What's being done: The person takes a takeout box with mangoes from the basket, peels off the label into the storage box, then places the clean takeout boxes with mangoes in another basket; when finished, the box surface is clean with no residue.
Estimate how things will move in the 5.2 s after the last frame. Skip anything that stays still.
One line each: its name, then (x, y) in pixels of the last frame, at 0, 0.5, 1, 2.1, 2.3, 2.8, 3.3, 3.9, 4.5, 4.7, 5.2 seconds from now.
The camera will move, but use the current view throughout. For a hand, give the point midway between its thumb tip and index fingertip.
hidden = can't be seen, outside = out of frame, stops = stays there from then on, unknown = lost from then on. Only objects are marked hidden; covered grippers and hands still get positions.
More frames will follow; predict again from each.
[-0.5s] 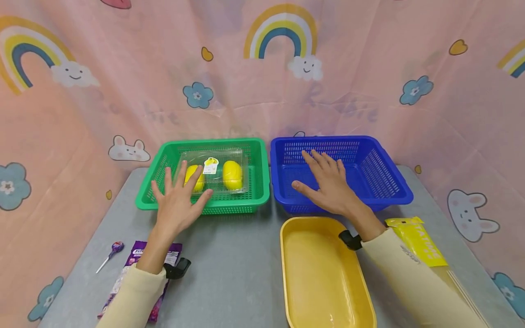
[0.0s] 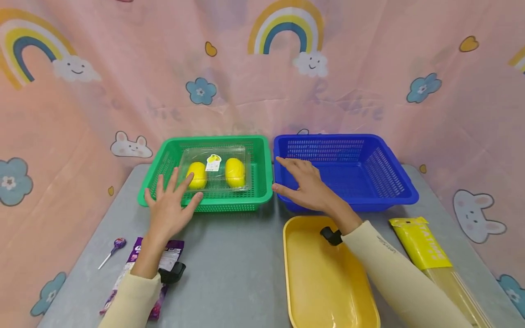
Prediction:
clear plastic takeout box with two mangoes: (216, 169) (216, 169) (216, 169) (216, 169) (216, 169) (216, 169) (216, 169) (213, 169) (208, 170) stops
left hand: (205, 183) (191, 186) (188, 189) stops
right hand: (282, 171) (276, 171) (273, 167) (249, 163) (248, 163) (247, 161) (247, 163) (247, 163) (242, 164) stops

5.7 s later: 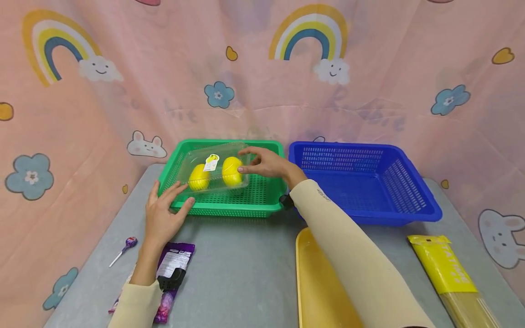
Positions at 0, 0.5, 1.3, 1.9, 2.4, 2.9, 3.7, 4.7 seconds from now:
clear plastic takeout box with two mangoes: (214, 169) (214, 168) (216, 169) (215, 169) (224, 156) (238, 146) (242, 187) (241, 262)
white and yellow sticker label: (212, 163) (211, 162) (213, 163) (213, 163) (221, 149) (236, 139) (241, 179) (236, 254)
right hand: (246, 162) (244, 159) (247, 160) (244, 161) (255, 150) (275, 141) (290, 184) (287, 248)

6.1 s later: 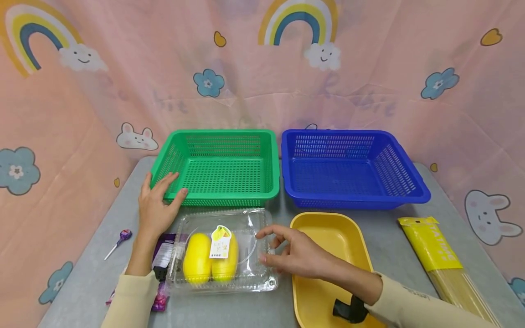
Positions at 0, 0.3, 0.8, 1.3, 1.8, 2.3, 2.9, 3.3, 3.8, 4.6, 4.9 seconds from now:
right hand: (266, 248) (267, 249) (270, 249) (273, 243) (271, 227) (253, 217) (228, 225) (230, 233) (231, 235) (225, 227) (223, 229)

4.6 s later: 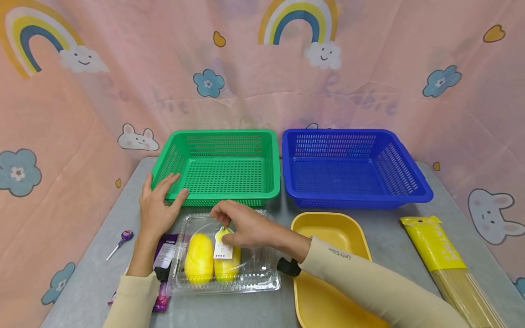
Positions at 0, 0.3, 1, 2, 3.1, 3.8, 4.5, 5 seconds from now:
clear plastic takeout box with two mangoes: (225, 252) (225, 252) (225, 252) (225, 252) (228, 255) (231, 257) (231, 257) (232, 261)
right hand: (226, 227) (224, 230) (225, 225) (229, 232) (231, 226) (233, 231) (238, 239) (236, 236)

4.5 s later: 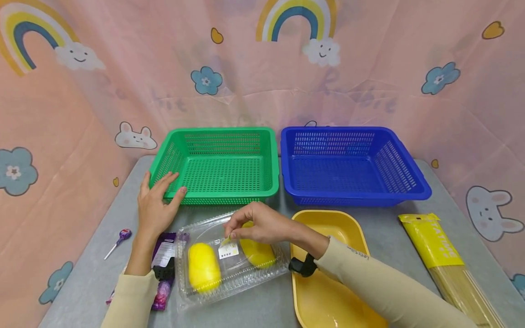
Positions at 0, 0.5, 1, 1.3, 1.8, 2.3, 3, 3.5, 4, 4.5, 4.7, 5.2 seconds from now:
white and yellow sticker label: (227, 247) (231, 245) (222, 245) (223, 248) (225, 251) (228, 252) (229, 251) (226, 252) (217, 255) (233, 242) (264, 230) (317, 260)
right hand: (237, 237) (235, 234) (229, 236) (228, 235) (235, 242) (236, 246) (238, 247) (235, 247) (228, 244) (245, 231) (268, 217) (324, 252)

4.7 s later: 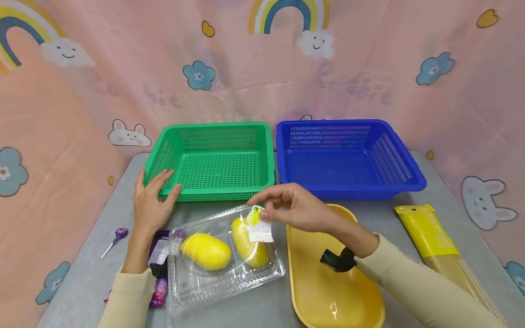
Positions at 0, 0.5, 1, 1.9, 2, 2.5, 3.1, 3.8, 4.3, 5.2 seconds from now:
white and yellow sticker label: (259, 225) (313, 254) (314, 250) stops
right hand: (264, 212) (320, 245) (318, 250) (320, 235) (319, 232) (298, 223) (278, 219) (367, 174) (406, 172) (404, 176)

